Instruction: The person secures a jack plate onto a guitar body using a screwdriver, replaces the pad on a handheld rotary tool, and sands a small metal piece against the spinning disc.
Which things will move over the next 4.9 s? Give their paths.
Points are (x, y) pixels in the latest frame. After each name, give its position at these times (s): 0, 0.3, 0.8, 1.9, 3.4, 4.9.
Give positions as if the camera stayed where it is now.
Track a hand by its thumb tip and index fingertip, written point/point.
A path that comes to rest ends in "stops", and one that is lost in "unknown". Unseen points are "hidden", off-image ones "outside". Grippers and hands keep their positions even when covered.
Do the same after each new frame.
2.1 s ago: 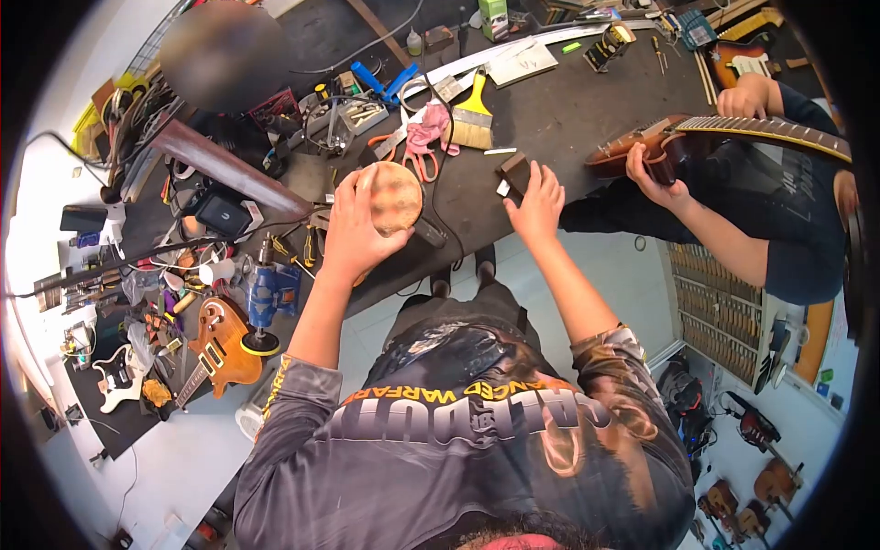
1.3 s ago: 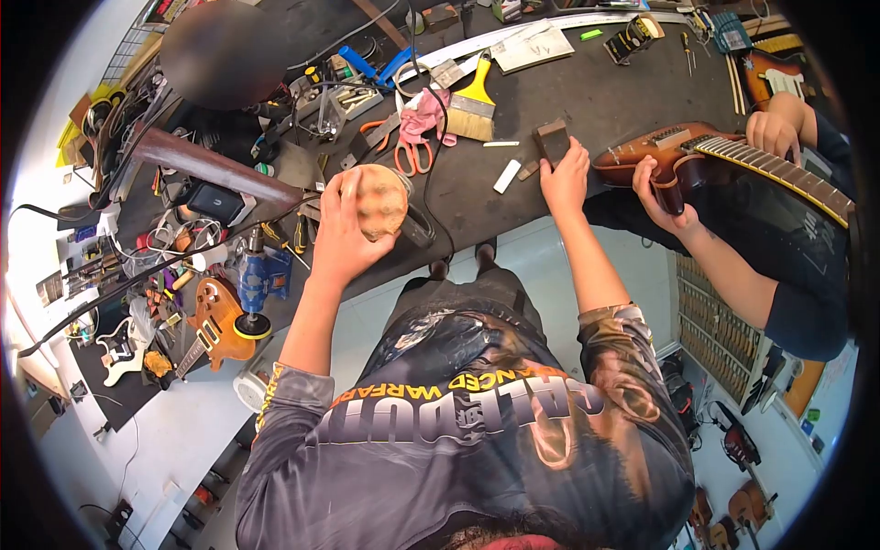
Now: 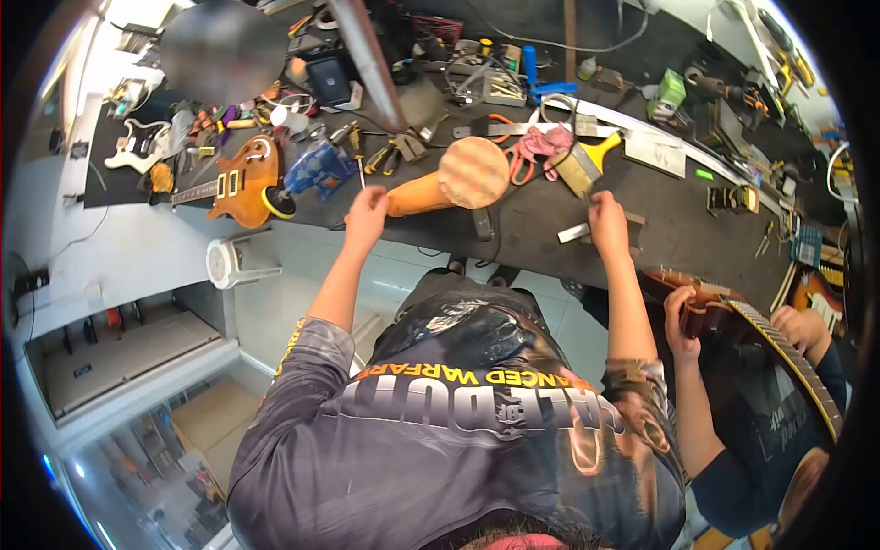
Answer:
small thin metal strip: hidden (582, 223) (520, 230) (524, 301) hidden (501, 211)
left hand: (385, 198)/(383, 191) (379, 216)/(382, 200) (378, 214)/(387, 203) (383, 219)/(383, 196) (382, 218)/(378, 205) (428, 211)/(441, 169)
right hand: (591, 209)/(596, 203) (579, 231)/(576, 231) (517, 239)/(521, 231) (516, 306)/(518, 301) (508, 325)/(511, 314) (493, 222)/(501, 215)

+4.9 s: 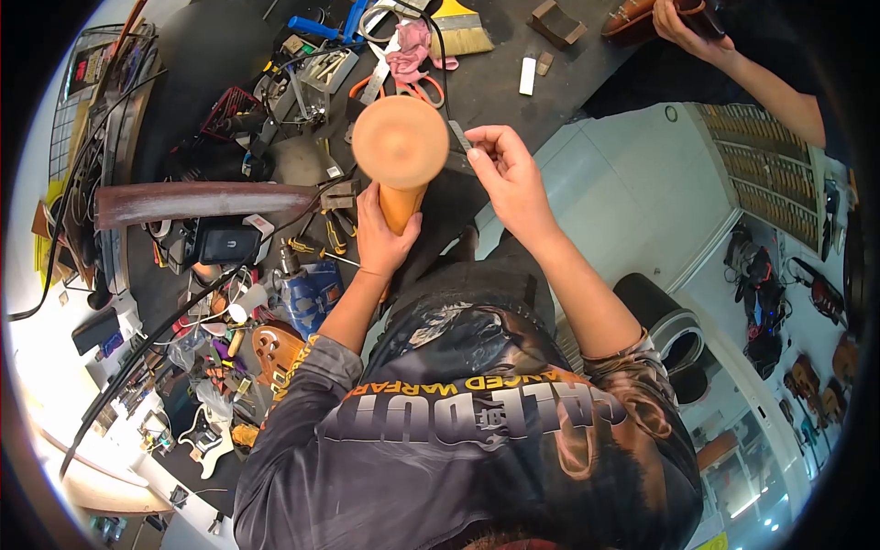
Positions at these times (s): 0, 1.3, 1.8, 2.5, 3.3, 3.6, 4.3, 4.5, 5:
small thin metal strip: (461, 137) (458, 140) (457, 145) (454, 147) stops
right hand: (469, 153)/(466, 140) (471, 153)/(464, 143) (469, 154)/(463, 146) (464, 154)/(461, 151) stops

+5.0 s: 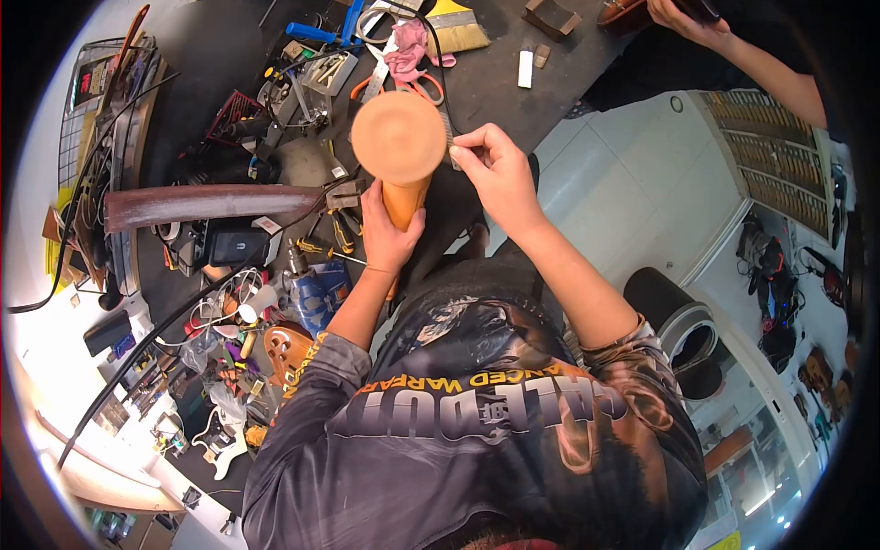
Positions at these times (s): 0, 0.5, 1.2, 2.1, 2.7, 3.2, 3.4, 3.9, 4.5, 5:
small thin metal strip: (451, 147) (450, 146) (450, 153) (447, 160) (446, 165) (442, 172) (441, 175) (484, 148) (512, 161) (526, 211)
left hand: (419, 212)/(379, 176) (419, 212)/(379, 177) (419, 211)/(379, 176) (419, 211)/(380, 177) (419, 211)/(379, 176) (419, 212)/(378, 177) (419, 214)/(376, 180) (444, 244)/(436, 225) (503, 195)/(506, 196) (509, 225)/(512, 236)
right hand: (455, 150)/(456, 148) (455, 150)/(456, 149) (451, 153)/(451, 150) (448, 157)/(449, 156) (446, 161)/(447, 159) (444, 168)/(445, 167) (443, 170)/(444, 170) (485, 162)/(487, 156) (517, 183)/(523, 162) (543, 203)/(541, 191)

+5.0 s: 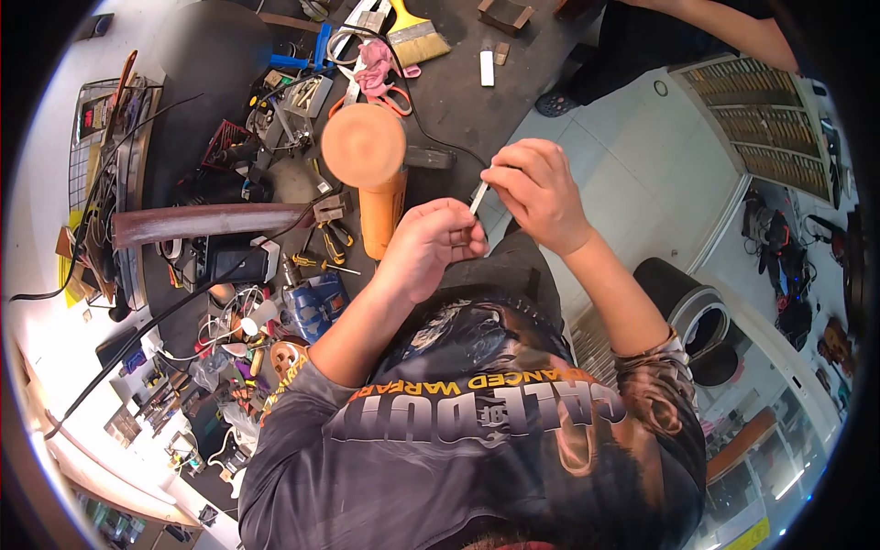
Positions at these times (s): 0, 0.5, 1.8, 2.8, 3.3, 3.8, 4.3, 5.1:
small thin metal strip: (480, 195) (458, 153) (407, 135) (408, 137) (408, 140) (406, 150) (403, 159) (401, 168)
left hand: (464, 210)/(469, 221) (404, 240)/(404, 240) (384, 214)/(357, 198) stops
right hand: (498, 187)/(490, 173) (465, 164)/(466, 161) (420, 149)/(419, 143) (420, 151)/(417, 144) (419, 153)/(417, 147) (413, 158)/(414, 157) (409, 163)/(411, 160) (407, 173)/(409, 169)

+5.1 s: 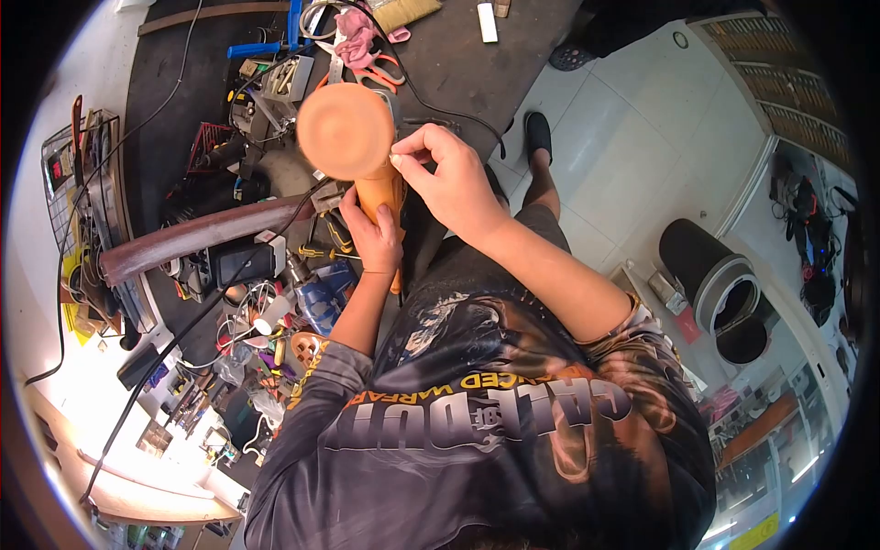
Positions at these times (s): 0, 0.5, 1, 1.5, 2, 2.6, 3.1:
small thin metal strip: (392, 154) (390, 160) (388, 166) stops
right hand: (399, 159)/(402, 153) (398, 163)/(403, 158) (395, 168)/(399, 163) stops

